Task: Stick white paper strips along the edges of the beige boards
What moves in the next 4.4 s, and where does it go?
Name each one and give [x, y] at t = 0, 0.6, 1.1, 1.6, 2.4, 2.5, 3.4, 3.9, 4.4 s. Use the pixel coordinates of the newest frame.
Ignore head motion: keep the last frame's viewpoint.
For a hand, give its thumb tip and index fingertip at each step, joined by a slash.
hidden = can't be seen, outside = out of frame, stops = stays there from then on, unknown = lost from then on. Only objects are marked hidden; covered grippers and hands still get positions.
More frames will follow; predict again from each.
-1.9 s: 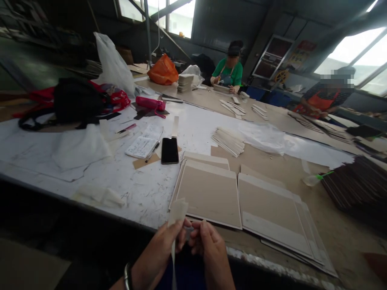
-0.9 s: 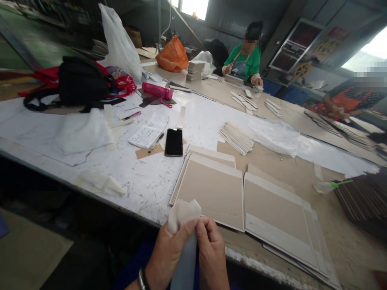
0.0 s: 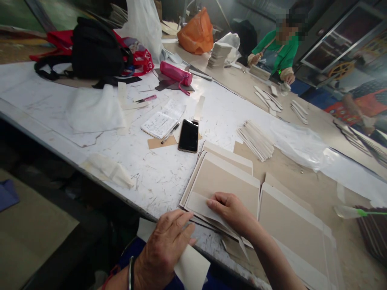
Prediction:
bunch of white paper strips: [178, 254] [179, 253] [180, 252] [176, 241] [174, 238] [175, 240] [178, 241] [178, 241] [173, 239]
left hand: [188, 237]/[196, 228] [190, 233]/[197, 226] [191, 233]/[197, 228] [193, 228]/[197, 225] [193, 229]/[197, 228] [194, 231]/[197, 229] [194, 234]/[197, 230] [195, 236]/[199, 230] [191, 230]/[198, 227]
right hand: [208, 201]/[216, 212] [209, 202]/[217, 213] [210, 201]/[219, 212] [210, 203]/[216, 213] [249, 228]/[263, 239] [255, 231]/[268, 243] [249, 231]/[254, 235] [249, 231]/[252, 232] [249, 238]/[250, 223]

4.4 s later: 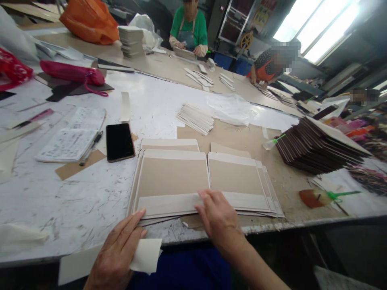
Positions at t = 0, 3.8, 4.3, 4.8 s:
bunch of white paper strips: [115, 261] hidden hidden [35, 172]
beige board with maroon back: [237, 180] outside [337, 125] hidden
right hand: [197, 207]/[197, 194] outside [339, 129]/[334, 132] unknown

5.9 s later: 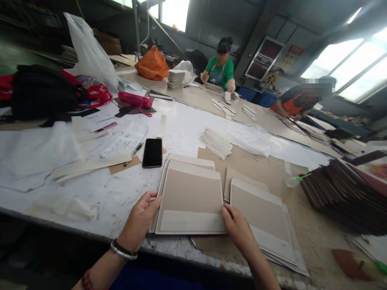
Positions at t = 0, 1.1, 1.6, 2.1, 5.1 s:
single white paper strip: [192, 222] [215, 235] [272, 252] hidden hidden
beige board with maroon back: [192, 197] [215, 200] [253, 205] [227, 176] hidden
beige board with maroon back: hidden [188, 164] [236, 200] [242, 164] hidden
beige board with maroon back: hidden hidden [272, 273] [272, 273] [193, 213]
left hand: [166, 197]/[163, 194] [182, 191]/[176, 182] [228, 208]/[221, 198] [247, 190]/[223, 181] [172, 215]/[166, 203]
right hand: [224, 208]/[218, 210] [260, 222]/[240, 214] [295, 219]/[284, 232] [272, 198]/[229, 196] [302, 221]/[293, 221]

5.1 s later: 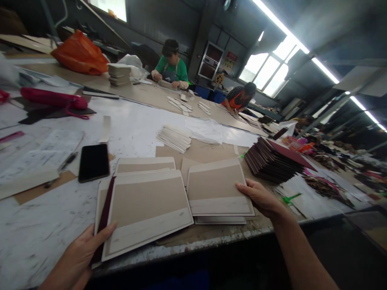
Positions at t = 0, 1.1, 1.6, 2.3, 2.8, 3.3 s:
beige board with maroon back: [218, 188] hidden hidden [144, 201] [94, 210] hidden
beige board with maroon back: [221, 220] [220, 198] [213, 196] [230, 186] [145, 200] [215, 164]
right hand: [236, 184]/[233, 186] [205, 193]/[207, 194] [232, 197]/[232, 203] [249, 187]/[251, 189] [179, 191]/[184, 192] [241, 174]/[236, 168]

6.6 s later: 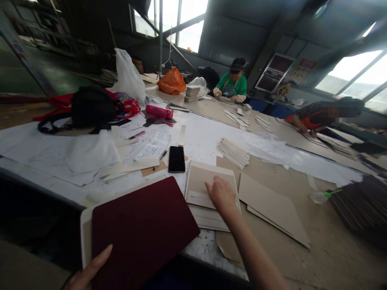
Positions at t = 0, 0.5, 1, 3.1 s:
beige board with maroon back: hidden hidden [140, 237] [87, 235]
beige board with maroon back: [210, 187] [212, 189] hidden [145, 237]
beige board with maroon back: [209, 219] [209, 219] hidden [221, 194]
right hand: [205, 185]/[210, 186] [224, 180]/[231, 180] unknown

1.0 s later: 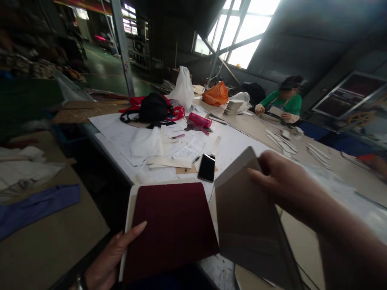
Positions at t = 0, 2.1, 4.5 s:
beige board with maroon back: [169, 227] [137, 205] hidden
beige board with maroon back: hidden [252, 221] [175, 213]
left hand: [149, 224]/[152, 221] [146, 227]/[153, 226] [139, 222]/[148, 220]

